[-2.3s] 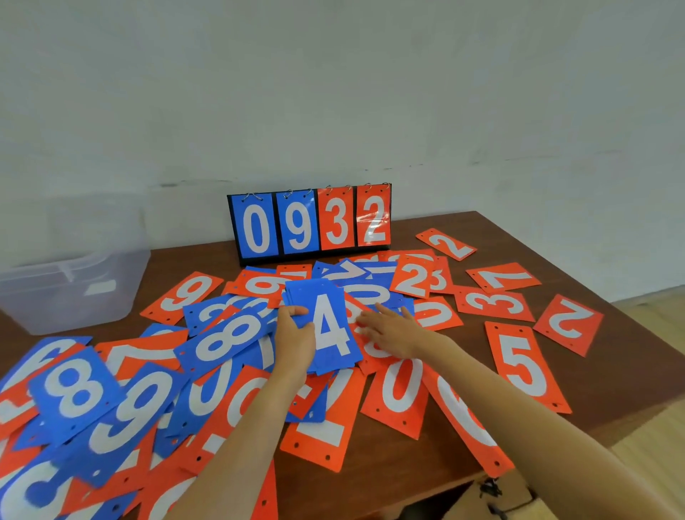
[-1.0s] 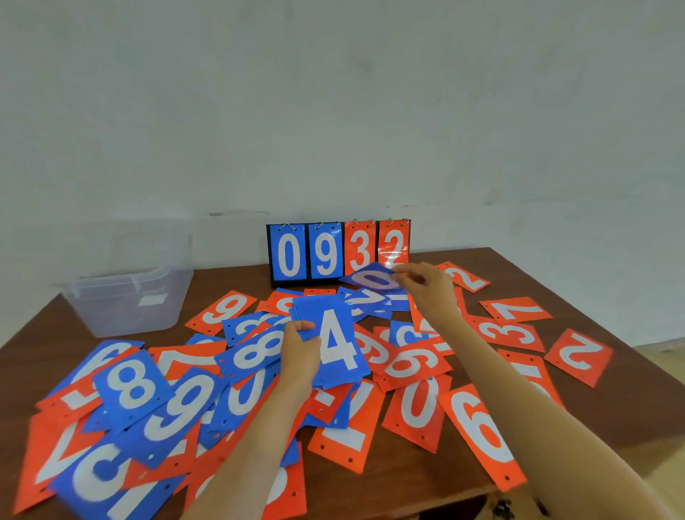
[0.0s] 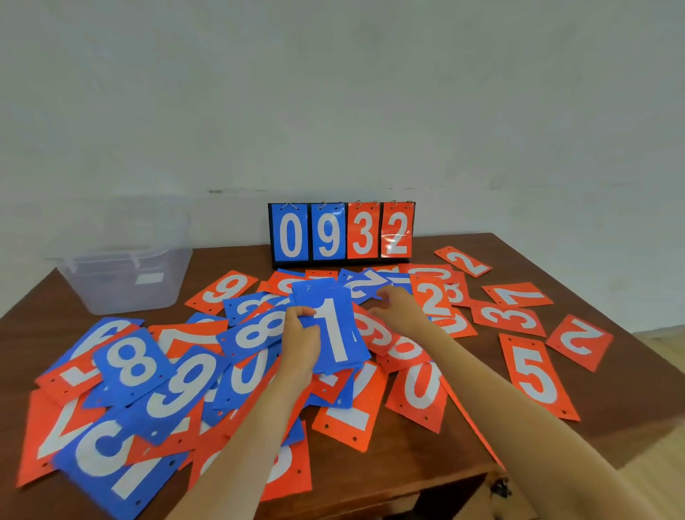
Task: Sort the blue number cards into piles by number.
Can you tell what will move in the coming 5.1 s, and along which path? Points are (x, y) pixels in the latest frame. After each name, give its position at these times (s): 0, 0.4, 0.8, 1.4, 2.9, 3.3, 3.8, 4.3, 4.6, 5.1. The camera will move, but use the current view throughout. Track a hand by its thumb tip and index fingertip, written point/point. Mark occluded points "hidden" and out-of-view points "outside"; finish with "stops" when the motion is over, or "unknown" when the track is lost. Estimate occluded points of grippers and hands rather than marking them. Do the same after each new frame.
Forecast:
stack of blue number cards: (330, 326) (332, 312) (336, 311) (340, 317) (352, 323) (349, 324) (339, 327) (336, 334) (333, 340) (330, 312)
blue 2 card: (364, 284) (360, 284) (372, 287) (397, 266) hidden hidden hidden hidden hidden hidden
blue 5 card: (409, 316) (409, 316) (409, 316) hidden (409, 316) (404, 293) (391, 270) (370, 294) (352, 311) hidden
blue 0 card: (396, 282) (396, 282) (396, 282) (396, 282) (396, 282) (396, 282) (396, 282) (396, 282) (396, 282) (382, 281)
left hand: (313, 328)/(314, 309) (317, 313)/(323, 297) (320, 311)/(326, 296) (321, 319)/(326, 295) (336, 313)/(337, 304) (332, 314)/(332, 303) (317, 320)/(317, 304) (317, 319)/(311, 310) (320, 314)/(308, 312) (317, 313)/(312, 298)
right hand: (370, 307)/(375, 294) (362, 288)/(385, 275) (394, 276)/(395, 273) (405, 306)/(418, 273) (400, 320)/(395, 299) (403, 277)/(399, 274) (428, 246)/(428, 245) (389, 313)/(389, 291) (364, 334)/(370, 297) (388, 292)/(385, 274)

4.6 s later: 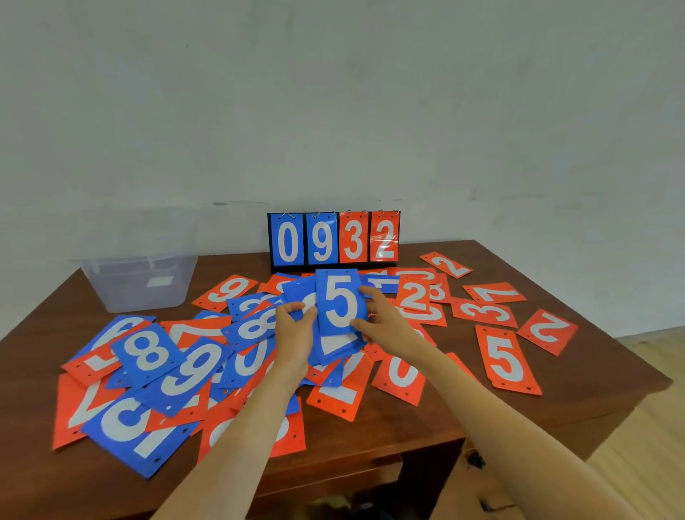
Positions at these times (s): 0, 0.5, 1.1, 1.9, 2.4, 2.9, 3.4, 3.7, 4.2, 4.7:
stack of blue number cards: (324, 325) (322, 306) (327, 302) (314, 310) (323, 350) (319, 333) (310, 306) (309, 309) (304, 311) (297, 312)
blue 0 card: (380, 282) (370, 281) (367, 283) (356, 273) (324, 341) hidden hidden hidden hidden hidden
left hand: (312, 302)/(302, 301) (311, 307)/(307, 293) (317, 301)/(314, 288) (300, 313)/(301, 294) (312, 344)/(306, 323) (303, 339)/(303, 314) (297, 310)/(298, 291) (297, 310)/(295, 293) (293, 313)/(290, 296) (281, 316)/(281, 293)
right hand: (350, 319)/(356, 289) (375, 290)/(373, 274) (366, 290)/(367, 285) (372, 261)/(372, 255) (343, 324)/(350, 321) (357, 308)/(355, 297) (351, 293)/(347, 279) (350, 291)/(345, 279) (354, 288)/(348, 276) (366, 256)/(364, 257)

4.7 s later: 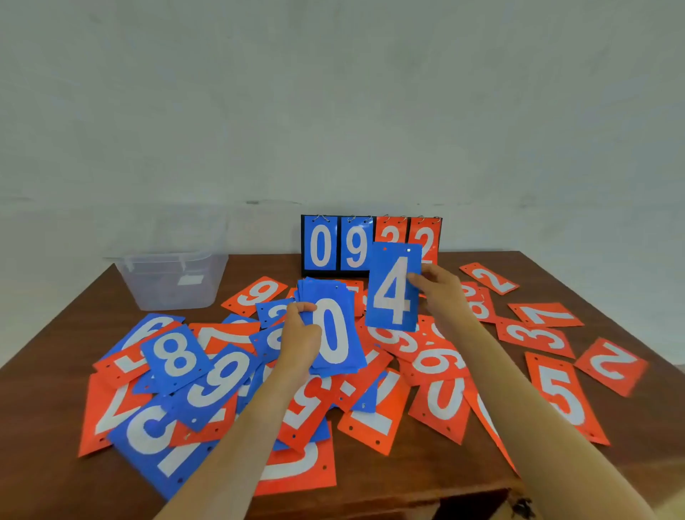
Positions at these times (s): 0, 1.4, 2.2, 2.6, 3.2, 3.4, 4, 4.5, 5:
stack of blue number cards: (331, 327) (372, 424) (374, 427) (374, 384) (394, 364) (396, 359) (397, 362) (403, 349) (405, 357)
blue 3 card: hidden hidden hidden hidden hidden hidden (345, 323) (344, 294) (384, 336)
left hand: (313, 330)/(315, 306) (371, 408)/(349, 380) (356, 430)/(347, 399) (350, 396)/(333, 377) (344, 362)/(336, 345) (349, 360)/(342, 332) (351, 327)/(354, 325) (327, 276)/(328, 273) (357, 362)/(359, 357)
right hand: (410, 271)/(407, 271) (408, 382)/(406, 406) (409, 385)/(404, 394) (401, 369)/(429, 352) (405, 360)/(421, 335) (405, 353)/(422, 328) (406, 356)/(420, 329) (416, 345)/(436, 316) (424, 348)/(424, 330)

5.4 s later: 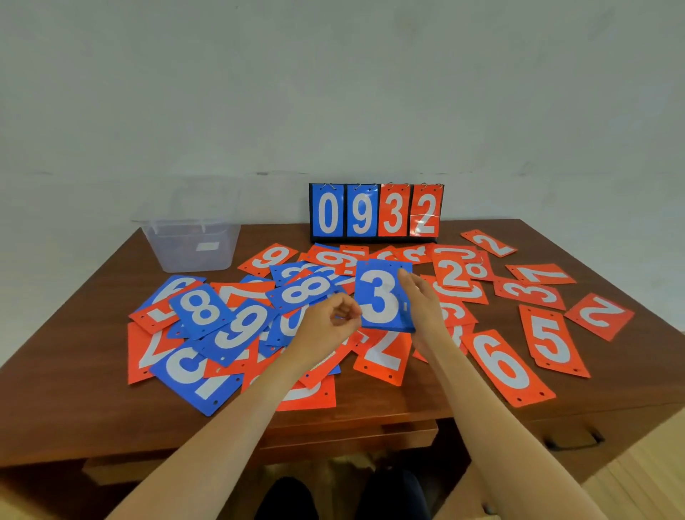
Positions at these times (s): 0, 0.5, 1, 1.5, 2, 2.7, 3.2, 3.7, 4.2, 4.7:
stack of blue number cards: (394, 297) (372, 295) (380, 301) (400, 313) (392, 317) (364, 322) (368, 331) (362, 336) (306, 330) (303, 330)
blue 8 card: (304, 289) (313, 285) (324, 273) (362, 281) (365, 331) hidden hidden hidden hidden hidden
blue 6 card: (239, 329) (239, 329) (239, 329) (239, 329) (239, 329) (250, 326) (291, 303) (344, 324) hidden hidden
left hand: (360, 316)/(362, 311) (313, 299)/(299, 278) (313, 272)/(309, 274) (331, 273)/(339, 274) (358, 309)/(358, 295) (264, 329)/(248, 329) (275, 299)/(273, 290) (323, 322)/(330, 313) (231, 329)/(211, 305) (210, 329)/(213, 318)
right hand: (396, 272)/(402, 276) (374, 290)/(396, 265) (384, 294)/(394, 277) (405, 305)/(412, 288) (387, 302)/(398, 293) (364, 310)/(381, 285) (368, 319)/(385, 293) (367, 311)/(371, 292) (309, 315)/(322, 288) (304, 314)/(316, 290)

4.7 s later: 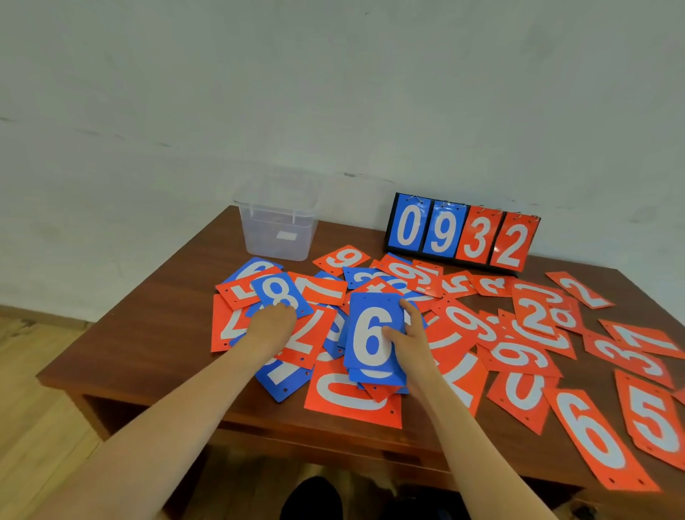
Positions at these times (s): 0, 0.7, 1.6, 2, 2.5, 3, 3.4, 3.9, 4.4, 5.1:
stack of blue number cards: (376, 340) (411, 345) (425, 348) (422, 350) (435, 355) (455, 362) (438, 357) (430, 356) (447, 358) (465, 343)
blue card with 8 and 9 faces: (280, 295) (357, 318) hidden hidden hidden hidden hidden hidden hidden hidden
blue 0 card: (364, 328) (364, 328) (364, 328) (370, 324) (389, 296) (431, 361) hidden hidden hidden hidden
blue 9 card: hidden hidden hidden hidden (356, 336) (356, 336) (358, 333) (360, 329) (394, 328) hidden
left hand: (285, 317)/(288, 306) (338, 272)/(350, 261) (355, 349)/(354, 321) (355, 333)/(363, 327) (370, 265)/(381, 261) (415, 311)/(424, 303) (384, 328)/(377, 308) (351, 330)/(342, 338) (369, 286)/(371, 277) (433, 291)/(420, 279)
right hand: (381, 325)/(395, 302) (418, 331)/(434, 307) (437, 333)/(449, 315) (432, 333)/(442, 318) (447, 337)/(459, 318) (468, 338)/(468, 324) (446, 344)/(456, 324) (440, 340)/(447, 323) (459, 341)/(470, 321) (472, 330)/(488, 316)

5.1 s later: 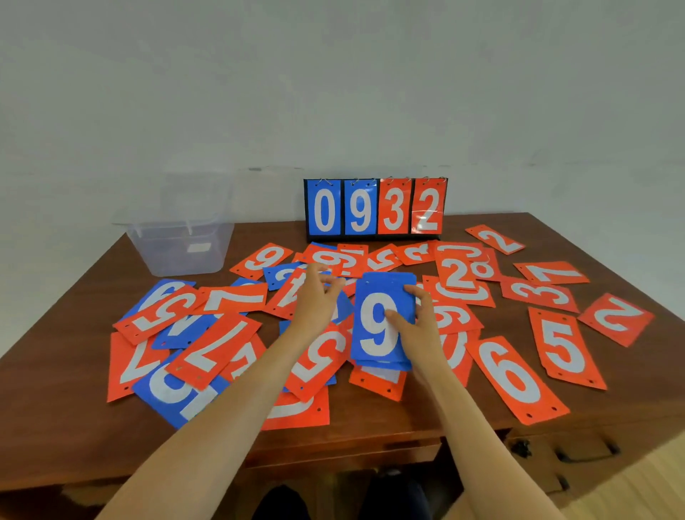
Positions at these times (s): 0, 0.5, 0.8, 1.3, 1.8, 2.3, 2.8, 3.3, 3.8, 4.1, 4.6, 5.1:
stack of blue number cards: (383, 321) (399, 318) (395, 324) (387, 330) (383, 329) (374, 331) (380, 324) (376, 333) (377, 331) (379, 327) (390, 326) (391, 325)
blue card with 7 and 8 faces: (341, 308) (341, 301) (337, 303) (329, 301) (334, 244) (367, 317) hidden hidden hidden hidden hidden hidden
blue card with 7 and 8 faces: (298, 338) (298, 338) (298, 338) (298, 338) (298, 338) (298, 338) (298, 338) (298, 341) (310, 263) (363, 301) hidden hidden
left hand: (344, 276)/(331, 266) (355, 311)/(337, 300) (342, 319)/(326, 287) (327, 305)/(318, 292) (316, 241)/(315, 236) (355, 337)/(362, 331) (300, 331)/(280, 315) (296, 324)/(285, 311) (287, 244)/(285, 245) (351, 317)/(354, 313) (326, 317)/(324, 303) (342, 323)/(320, 316)
right hand: (387, 306)/(401, 288) (406, 302)/(418, 287) (401, 308)/(412, 293) (392, 313)/(403, 297) (388, 313)/(402, 296) (402, 295)/(390, 296) (387, 316)/(405, 297) (383, 322)/(400, 303) (384, 319)/(400, 300) (396, 311)/(401, 294) (397, 317)/(413, 299) (397, 316)/(412, 301)

